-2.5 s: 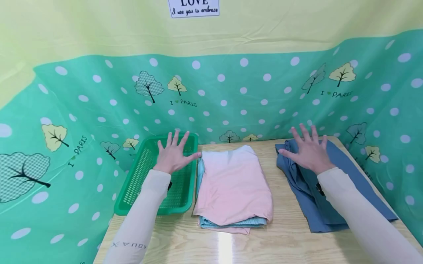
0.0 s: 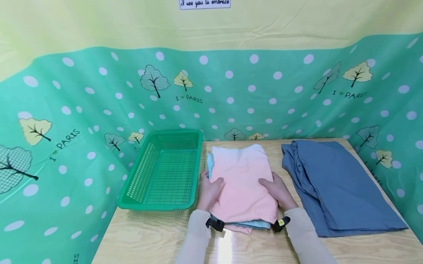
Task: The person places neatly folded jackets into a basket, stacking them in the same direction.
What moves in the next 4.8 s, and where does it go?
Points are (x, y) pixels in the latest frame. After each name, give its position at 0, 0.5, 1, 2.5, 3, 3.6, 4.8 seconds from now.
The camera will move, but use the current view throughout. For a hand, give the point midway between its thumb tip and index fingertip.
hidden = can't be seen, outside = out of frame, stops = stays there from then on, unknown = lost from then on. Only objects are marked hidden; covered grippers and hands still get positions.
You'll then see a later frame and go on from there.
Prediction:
folded pink and light-blue jacket: (242, 186) (243, 188) (244, 188) (243, 180) (235, 178) (217, 176) (178, 165)
left hand: (212, 175) (221, 180) (223, 180) (221, 166) (214, 160) (194, 154) (151, 147)
right hand: (262, 177) (262, 178) (261, 180) (261, 170) (254, 165) (235, 160) (199, 152)

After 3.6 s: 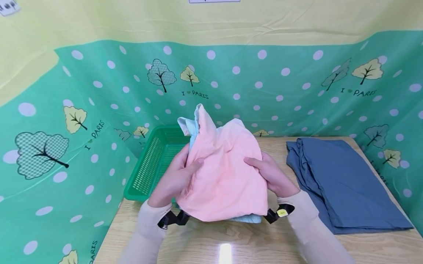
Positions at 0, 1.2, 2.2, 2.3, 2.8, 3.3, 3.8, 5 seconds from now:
folded pink and light-blue jacket: (223, 172) (184, 160) (173, 158) (172, 158) (172, 161) (171, 162) (173, 164) (177, 166)
left hand: (200, 149) (158, 141) (149, 144) (149, 145) (149, 152) (147, 153) (158, 144) (178, 160)
right hand: (241, 156) (205, 148) (197, 151) (196, 151) (192, 153) (182, 160) (178, 169) (186, 187)

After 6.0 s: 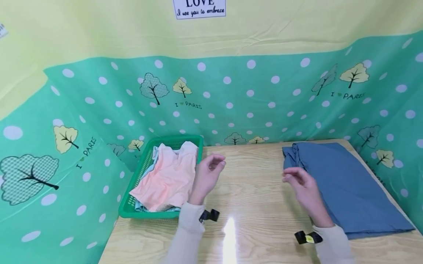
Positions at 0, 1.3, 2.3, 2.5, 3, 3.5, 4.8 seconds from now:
folded slate-blue jacket: (341, 189) (341, 189) (326, 191) (324, 190) (318, 192) (313, 197) (295, 194)
left hand: (223, 161) (291, 185) (291, 176) (291, 176) (291, 176) (290, 181) (276, 178)
right hand: (284, 174) (360, 169) (355, 173) (353, 173) unknown

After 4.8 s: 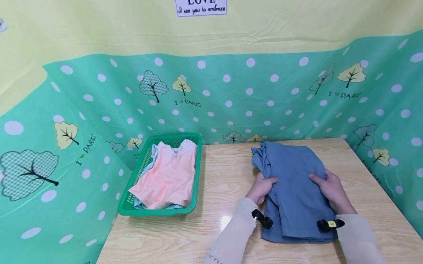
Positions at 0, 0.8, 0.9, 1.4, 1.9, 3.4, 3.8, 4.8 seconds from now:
folded slate-blue jacket: (294, 191) (275, 185) (272, 185) (259, 184) (244, 183) (193, 180) (185, 178) (170, 171)
left hand: (275, 176) (251, 172) (248, 172) (234, 169) (219, 166) (166, 161) (160, 159) (147, 152)

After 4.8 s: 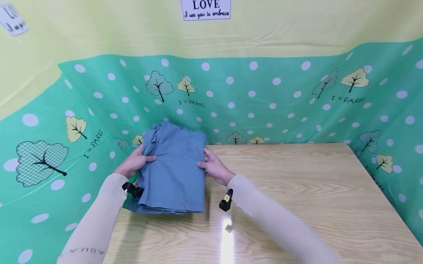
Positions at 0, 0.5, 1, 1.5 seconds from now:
right hand: (196, 155) (194, 156) (192, 162) (191, 170)

